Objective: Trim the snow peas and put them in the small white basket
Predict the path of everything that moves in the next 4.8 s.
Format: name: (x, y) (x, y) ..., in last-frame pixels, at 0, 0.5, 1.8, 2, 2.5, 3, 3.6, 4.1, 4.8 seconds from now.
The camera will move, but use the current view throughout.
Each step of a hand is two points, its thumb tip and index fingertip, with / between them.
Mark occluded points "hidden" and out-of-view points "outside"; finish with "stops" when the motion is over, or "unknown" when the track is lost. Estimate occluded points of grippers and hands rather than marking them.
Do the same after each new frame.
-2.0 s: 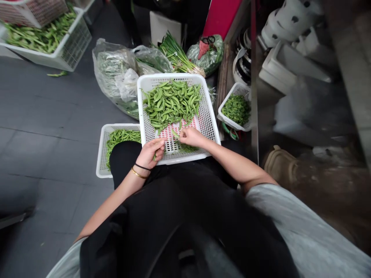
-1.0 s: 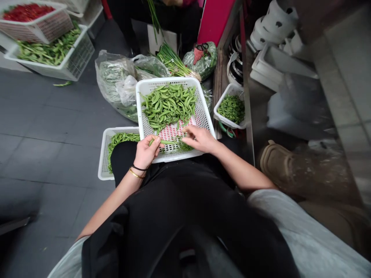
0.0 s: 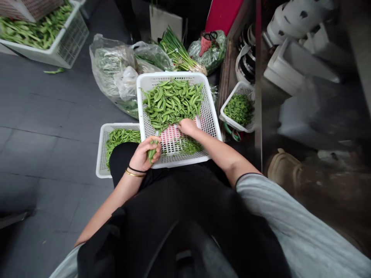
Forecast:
bunch of green snow peas: (152, 151) (167, 154) (151, 153) (152, 156) (164, 160) (162, 169) (145, 156) (155, 156) (162, 170)
green snow pea pod: hidden hidden hidden hidden (174, 162) (166, 177) hidden hidden hidden
left hand: (159, 146)/(160, 140) (179, 153)/(177, 155) (150, 145)/(155, 142) (163, 150)/(167, 141) (179, 153)/(177, 155) (175, 167)/(176, 168) (152, 142)/(151, 147) (164, 151)/(163, 150) (177, 168)/(175, 168)
right hand: (179, 126)/(182, 127) (178, 167)/(181, 169) (178, 140)/(186, 142) (172, 125)/(177, 126) (178, 168)/(184, 172) (190, 158)/(188, 152) (196, 150)/(199, 149) (182, 117)/(182, 120) (181, 157)/(179, 156)

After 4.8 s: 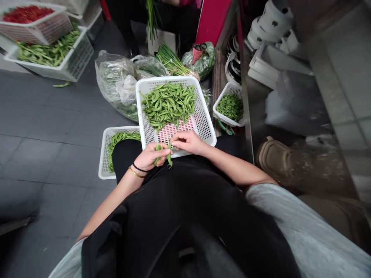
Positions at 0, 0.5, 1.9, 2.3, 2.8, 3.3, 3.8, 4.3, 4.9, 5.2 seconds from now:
bunch of green snow peas: (158, 154) (153, 149) (153, 146) (148, 144) (146, 137) (150, 144) (154, 145) (158, 149) (160, 149) (157, 147)
green snow pea pod: (169, 156) (163, 147) hidden hidden hidden hidden hidden hidden hidden hidden
green snow pea pod: hidden hidden (162, 142) (165, 147) (153, 137) hidden hidden hidden hidden hidden
green snow pea pod: hidden hidden hidden hidden hidden (183, 121) (165, 145) (167, 150) hidden hidden
left hand: (170, 151)/(169, 153) (164, 140)/(162, 143) (161, 138)/(158, 142) (163, 143)/(161, 139) (151, 129)/(151, 132) (162, 138)/(161, 139) (165, 139)/(158, 133) (168, 142)/(166, 139) (171, 151)/(170, 150) (163, 140)/(165, 142)
right hand: (174, 142)/(173, 143) (180, 140)/(179, 144) (181, 135)/(182, 140) (171, 148)/(175, 150) (179, 142)/(181, 144) (183, 121)/(182, 121) (172, 151)/(171, 148) (171, 149)/(172, 152) (172, 148)/(174, 148) (171, 138)/(172, 143)

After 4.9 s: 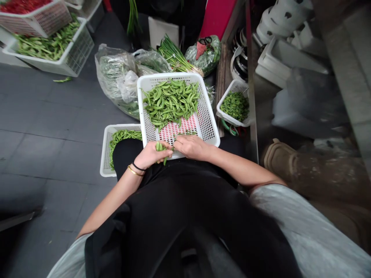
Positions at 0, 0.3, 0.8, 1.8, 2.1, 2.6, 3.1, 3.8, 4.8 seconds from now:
bunch of green snow peas: (162, 151) (159, 150) (148, 146) (162, 155) (149, 147) (156, 147) (145, 145) (156, 153) (162, 147)
green snow pea pod: hidden hidden hidden (168, 156) (159, 145) (166, 140) hidden hidden hidden
left hand: (173, 153)/(172, 152) (165, 142)/(167, 144) (158, 140)/(158, 138) (172, 148)/(171, 149) (157, 137)/(155, 138) (164, 138)/(161, 140) (143, 135)/(147, 139) (167, 146)/(162, 149) (174, 145)/(171, 131)
right hand: (174, 150)/(176, 149) (174, 140)/(174, 145) (176, 127)/(181, 125) (170, 143)/(172, 147) (186, 136)/(187, 139) (172, 136)/(174, 141) (182, 132)/(180, 127) (179, 127)/(177, 126) (171, 143)/(172, 146)

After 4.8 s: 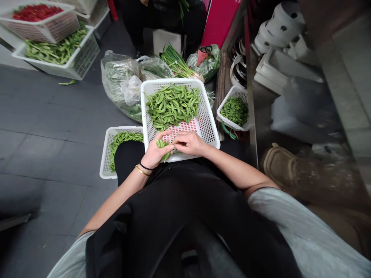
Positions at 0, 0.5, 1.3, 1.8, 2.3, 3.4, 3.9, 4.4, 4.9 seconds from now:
bunch of green snow peas: (164, 149) (148, 140) (141, 141) (152, 147) (160, 152) (152, 143) (159, 146) (108, 145) hidden
green snow pea pod: (168, 155) (161, 143) hidden hidden hidden hidden hidden hidden hidden
green snow pea pod: hidden hidden hidden hidden (170, 147) (165, 141) (167, 146) hidden hidden
left hand: (176, 147)/(172, 133) (160, 135)/(155, 133) (146, 132)/(145, 135) (162, 139)/(161, 141) (170, 146)/(168, 147) (164, 139)/(158, 139) (174, 149)/(171, 149) (114, 137)/(107, 137) (158, 137)/(160, 138)
right hand: (173, 145)/(173, 148) (183, 138)/(182, 134) (180, 146)/(182, 148) (176, 128)/(178, 132) (174, 155)/(174, 158) (178, 144)/(180, 143) (171, 148)/(173, 150) (174, 127)/(179, 129) (178, 135)/(180, 139)

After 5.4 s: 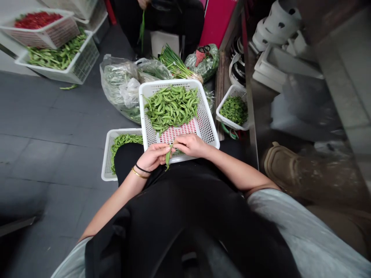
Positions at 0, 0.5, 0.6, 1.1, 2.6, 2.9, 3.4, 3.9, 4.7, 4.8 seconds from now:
green snow pea pod: (168, 158) (168, 148) (162, 143) (169, 147) (162, 132) (164, 133) (163, 133) (161, 147) (149, 136) (156, 137)
green snow pea pod: hidden hidden hidden hidden (170, 135) (171, 142) (171, 140) (166, 149) (150, 138) (157, 139)
left hand: (173, 149)/(175, 151) (168, 142)/(167, 146) (162, 138)/(161, 141) (169, 151)/(166, 149) (173, 132)/(171, 134) (176, 135)/(175, 138) (174, 133)/(171, 137) (172, 142)/(174, 148) (148, 127)/(152, 130) (154, 130)/(157, 131)
right hand: (174, 146)/(177, 149) (177, 144)/(181, 149) (185, 138)/(189, 145) (173, 146)/(178, 151) (182, 145)/(185, 145) (179, 131)/(181, 136) (175, 146)/(179, 151) (184, 137)/(183, 132) (185, 128)/(191, 132) (184, 121)/(190, 126)

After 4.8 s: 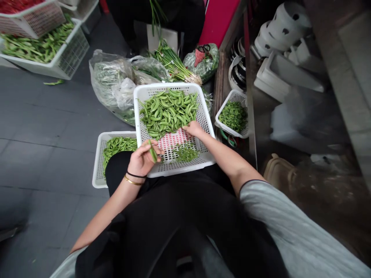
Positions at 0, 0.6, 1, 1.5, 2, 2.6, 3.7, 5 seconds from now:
green snow pea pod: (153, 153) (156, 153) (159, 164) (146, 155) (142, 149) (144, 151) (151, 164) (148, 162)
green snow pea pod: (185, 127) (168, 160) (170, 162) (161, 154) (155, 154) hidden hidden hidden
green snow pea pod: hidden hidden hidden hidden hidden (177, 134) (162, 158) hidden
left hand: (151, 145)/(155, 145) (169, 156)/(170, 157) (169, 157)/(171, 160) (158, 153)/(159, 151) (155, 145)/(154, 150) (159, 151)/(158, 151) (160, 153)/(156, 158) (155, 154)/(156, 154)
right hand: (183, 128)/(189, 134) (172, 155)/(173, 154) (170, 152)/(174, 154) (171, 157)/(173, 157) (175, 148)/(179, 153) (177, 137)/(178, 141) (174, 150)/(176, 155) (169, 132)/(173, 138)

